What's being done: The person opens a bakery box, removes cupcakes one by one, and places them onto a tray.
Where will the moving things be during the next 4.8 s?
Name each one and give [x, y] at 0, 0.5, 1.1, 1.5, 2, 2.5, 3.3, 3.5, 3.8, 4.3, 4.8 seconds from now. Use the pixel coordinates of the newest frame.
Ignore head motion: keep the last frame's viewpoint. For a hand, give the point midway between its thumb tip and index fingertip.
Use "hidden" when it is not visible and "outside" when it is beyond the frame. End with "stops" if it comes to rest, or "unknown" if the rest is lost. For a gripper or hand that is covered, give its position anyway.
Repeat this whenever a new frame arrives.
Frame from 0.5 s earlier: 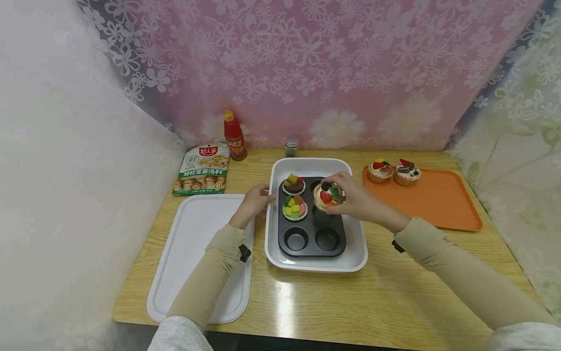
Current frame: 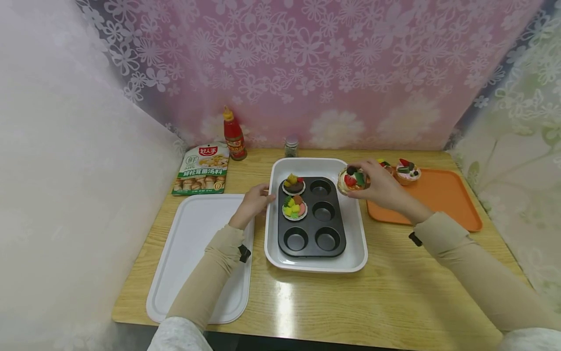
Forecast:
cream cupcake with strawberry, dark berry and green leaf: [352, 180] [378, 171] [408, 164] [427, 162] [444, 163] [444, 166] [437, 172] stops
right hand: [352, 180] [376, 170] [407, 160] [427, 157] [446, 159] [447, 162] [441, 169] [440, 170] [440, 169] [442, 168] [446, 153]

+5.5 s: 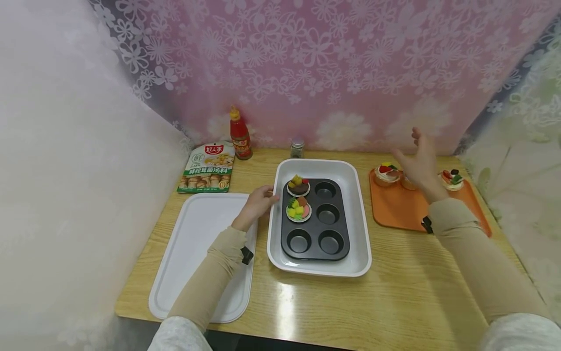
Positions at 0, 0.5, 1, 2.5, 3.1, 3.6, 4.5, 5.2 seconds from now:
cupcake with yellow, green and pink fruit topping: [298, 210] [298, 210] [298, 210] [298, 210] [297, 210] [297, 210] [297, 210] [298, 198]
right hand: [408, 135] [370, 143] [339, 156] [303, 195] [300, 205] [299, 209] [300, 210] [300, 197]

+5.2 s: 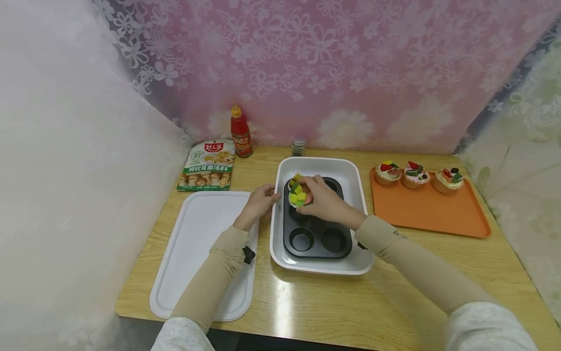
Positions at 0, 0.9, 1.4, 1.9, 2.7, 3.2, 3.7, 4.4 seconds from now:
cupcake with yellow, green and pink fruit topping: [300, 196] [324, 180] [344, 172] [368, 173] [391, 182] [395, 186] stops
right hand: [303, 196] [324, 179] [345, 173] [367, 174] [394, 179] [397, 183] stops

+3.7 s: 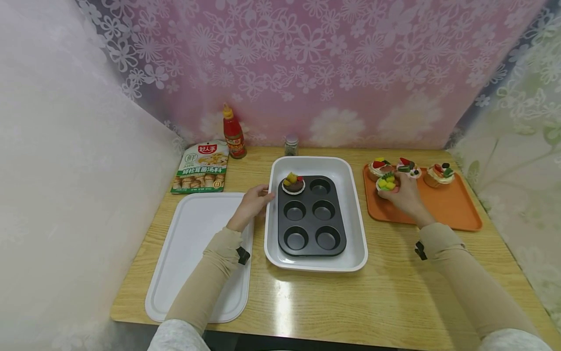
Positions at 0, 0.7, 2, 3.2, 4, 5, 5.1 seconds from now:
right hand: [392, 181] [391, 182] [366, 149] [318, 163] [297, 178] stops

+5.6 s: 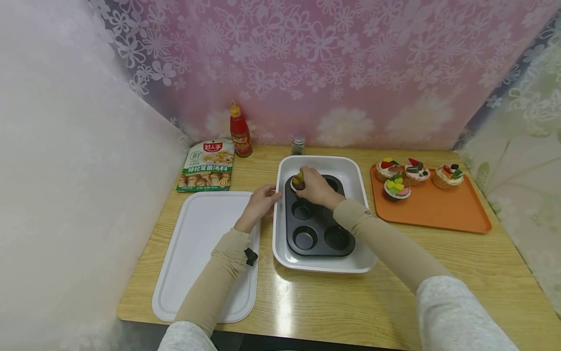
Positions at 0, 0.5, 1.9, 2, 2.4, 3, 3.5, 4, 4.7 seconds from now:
chocolate cupcake with yellow and red fruit: [301, 181] [302, 178] [386, 161] [394, 162] [423, 166] [438, 177] [438, 183] stops
right hand: [304, 181] [306, 177] [387, 158] [395, 158] [425, 162] [440, 173] [442, 178] stops

